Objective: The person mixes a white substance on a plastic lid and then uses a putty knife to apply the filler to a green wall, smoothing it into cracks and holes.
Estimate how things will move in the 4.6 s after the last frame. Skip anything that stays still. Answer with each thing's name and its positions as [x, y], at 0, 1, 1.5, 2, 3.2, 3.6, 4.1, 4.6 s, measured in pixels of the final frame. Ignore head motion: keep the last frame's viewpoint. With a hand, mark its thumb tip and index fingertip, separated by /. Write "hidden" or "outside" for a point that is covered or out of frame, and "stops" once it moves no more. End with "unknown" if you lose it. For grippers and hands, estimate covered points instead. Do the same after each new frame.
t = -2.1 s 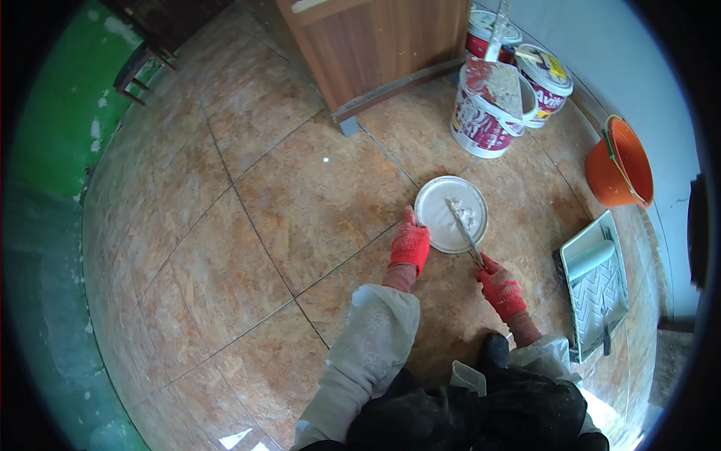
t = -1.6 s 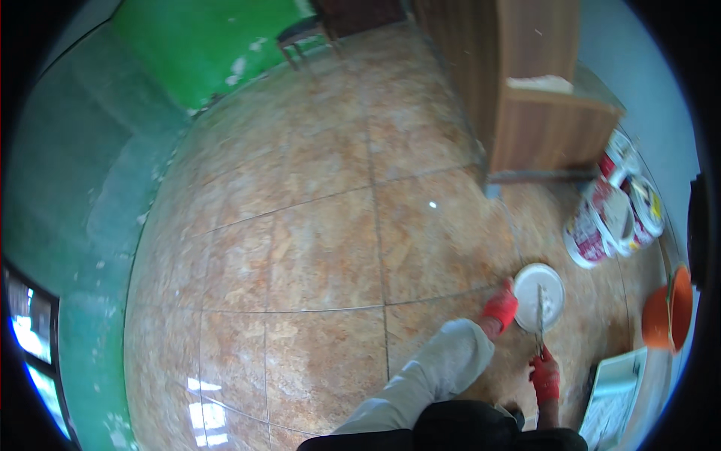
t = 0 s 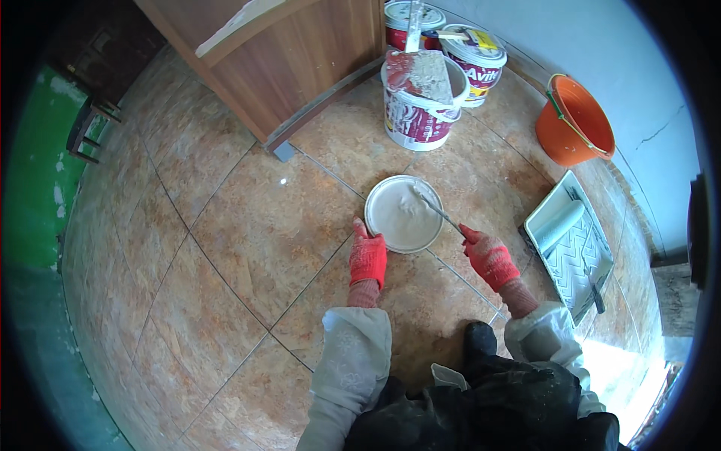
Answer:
thin stirring rod: [449, 220] [438, 208] [425, 216] [444, 240] [464, 237] [456, 244] [459, 229] [448, 231]
left hand: [376, 233]/[352, 219] [373, 233]/[356, 217] [369, 227]/[355, 210] [378, 230]/[366, 214] [386, 237]/[368, 224] [382, 238]/[363, 220] stops
right hand: [467, 250]/[458, 230] [464, 232]/[451, 215] [457, 234]/[445, 217] [473, 267]/[461, 248] [482, 265]/[476, 249] [477, 268]/[470, 252] [477, 254]/[469, 238] [477, 252]/[466, 234]

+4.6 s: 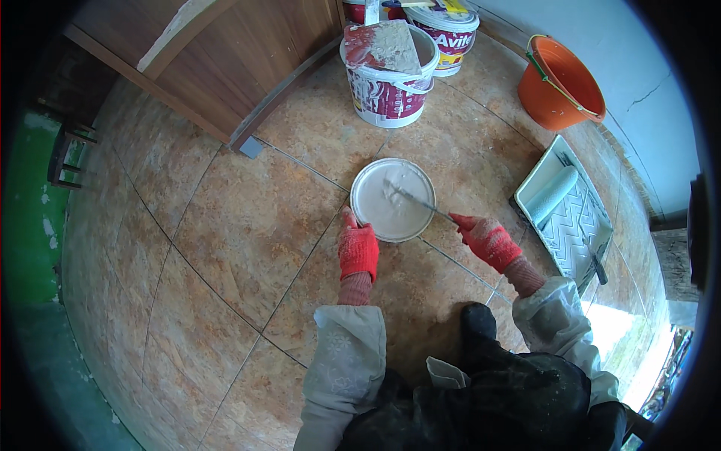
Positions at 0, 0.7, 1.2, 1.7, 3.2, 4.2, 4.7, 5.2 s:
thin stirring rod: [435, 211] [444, 220] [457, 217] [451, 235] [429, 251] [401, 237] [399, 239] [409, 240]
wide red putty scraper: [381, 46] [381, 46] [381, 46] [381, 46] [389, 39] [400, 28] [387, 52] [399, 56]
left hand: [367, 224]/[345, 207] [370, 224]/[349, 208] [366, 223]/[344, 205] [370, 225]/[350, 206] [431, 247]/[436, 254] [408, 240]/[410, 241] [404, 246]/[404, 242] [415, 246]/[414, 241]
right hand: [468, 231]/[455, 213] [476, 242]/[461, 226] [484, 247]/[473, 229] [478, 262]/[469, 246] [358, 85]/[358, 41] [425, 40]/[416, 21] [410, 62]/[411, 54] [393, 91]/[393, 73]

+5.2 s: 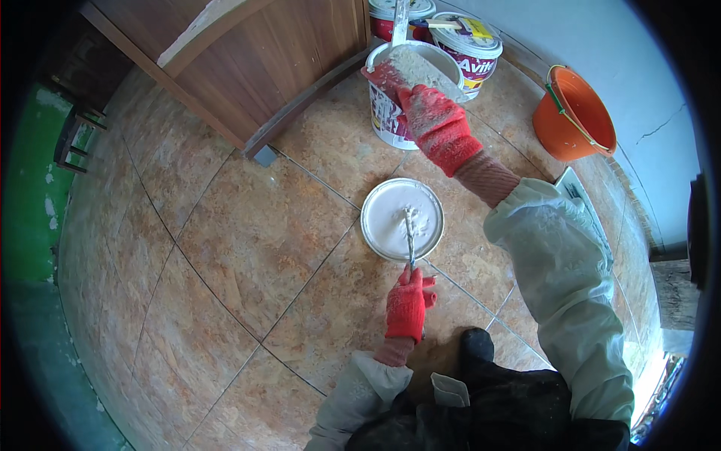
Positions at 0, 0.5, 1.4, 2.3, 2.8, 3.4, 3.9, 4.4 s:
thin stirring rod: [411, 264] [425, 264] [443, 259] [439, 253] [430, 249] [437, 253] [449, 252] [444, 259]
left hand: [417, 270]/[416, 264] [428, 276]/[438, 271] [382, 252]/[349, 230] stops
right hand: [405, 113]/[406, 95] [436, 297]/[431, 277] [465, 290]/[459, 270] [461, 275]/[452, 254] [456, 273]/[444, 254] [464, 278]/[452, 258] [468, 282]/[461, 260] [467, 287]/[459, 266]

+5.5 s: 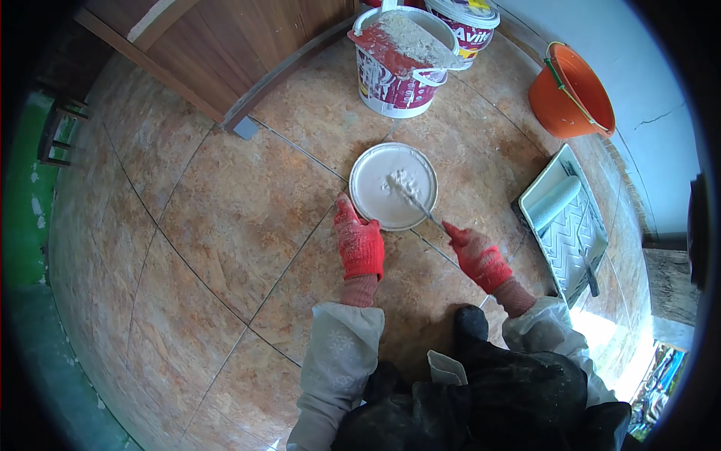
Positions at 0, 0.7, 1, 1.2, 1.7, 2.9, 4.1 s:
thin stirring rod: [430, 218] [440, 212] [442, 218] [446, 227] [440, 210] [427, 245] [421, 250]
wide red putty scraper: [402, 44] [402, 44] [402, 44] [402, 44] [402, 44] [401, 37] [434, 216]
left hand: [374, 220]/[341, 196] [373, 221]/[340, 197] [373, 218]/[340, 194] [375, 219]/[341, 196] [373, 218]/[339, 195] [435, 247]/[441, 249] [418, 249]/[428, 242]
right hand: [457, 244]/[446, 224] [460, 247]/[451, 224] [462, 254]/[455, 230] [465, 260]/[460, 236] [461, 249]/[456, 224] [419, 63]/[419, 52] [469, 234]/[457, 218]

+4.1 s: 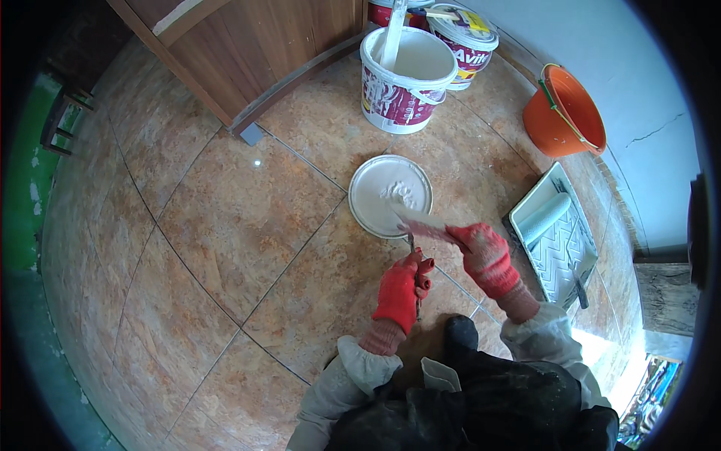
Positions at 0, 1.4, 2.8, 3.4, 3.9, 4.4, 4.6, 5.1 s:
thin stirring rod: [415, 259] [403, 263] [399, 264] [385, 266] [398, 277] [434, 255] [455, 230] [496, 121]
left hand: [412, 258]/[422, 252] [401, 248]/[413, 254] [394, 261]/[410, 258] [382, 266]/[405, 264] [400, 259]/[409, 251] [439, 249]/[448, 247] [446, 247]/[459, 251] [337, 142]/[342, 149]
right hand: [461, 245]/[450, 229] [456, 241]/[448, 227] [451, 235]/[445, 223] [453, 239]/[448, 223] [439, 270]/[439, 243] [446, 303]/[441, 279] [475, 263]/[471, 245] [533, 131]/[515, 139]

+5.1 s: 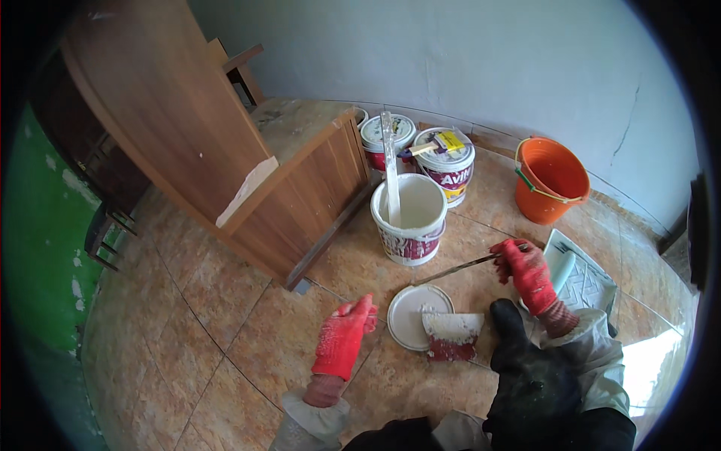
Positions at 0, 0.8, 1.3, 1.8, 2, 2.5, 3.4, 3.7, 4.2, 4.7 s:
thin stirring rod: [467, 265] [478, 228] [468, 170] [431, 183] [419, 190] stops
wide red putty scraper: [453, 335] [453, 335] [453, 335] [453, 335] [453, 335] [453, 335] [455, 330] [455, 325] [442, 290] [441, 307]
left hand: [371, 301]/[375, 300] [379, 184]/[371, 189] [339, 278]/[335, 283] [350, 325]/[352, 335] [356, 328]/[356, 333] [395, 355]/[391, 350] [397, 327]/[402, 334] [402, 334]/[404, 332] [408, 341]/[409, 341] [403, 345]/[404, 344]
right hand: [506, 242]/[496, 253] [508, 211]/[499, 224] [510, 158]/[496, 169] [458, 152]/[453, 162] [449, 163]/[453, 153] [475, 365]/[460, 334] [464, 354]/[457, 338] [474, 332]/[465, 324] [470, 291]/[458, 286] [470, 304]/[459, 301]

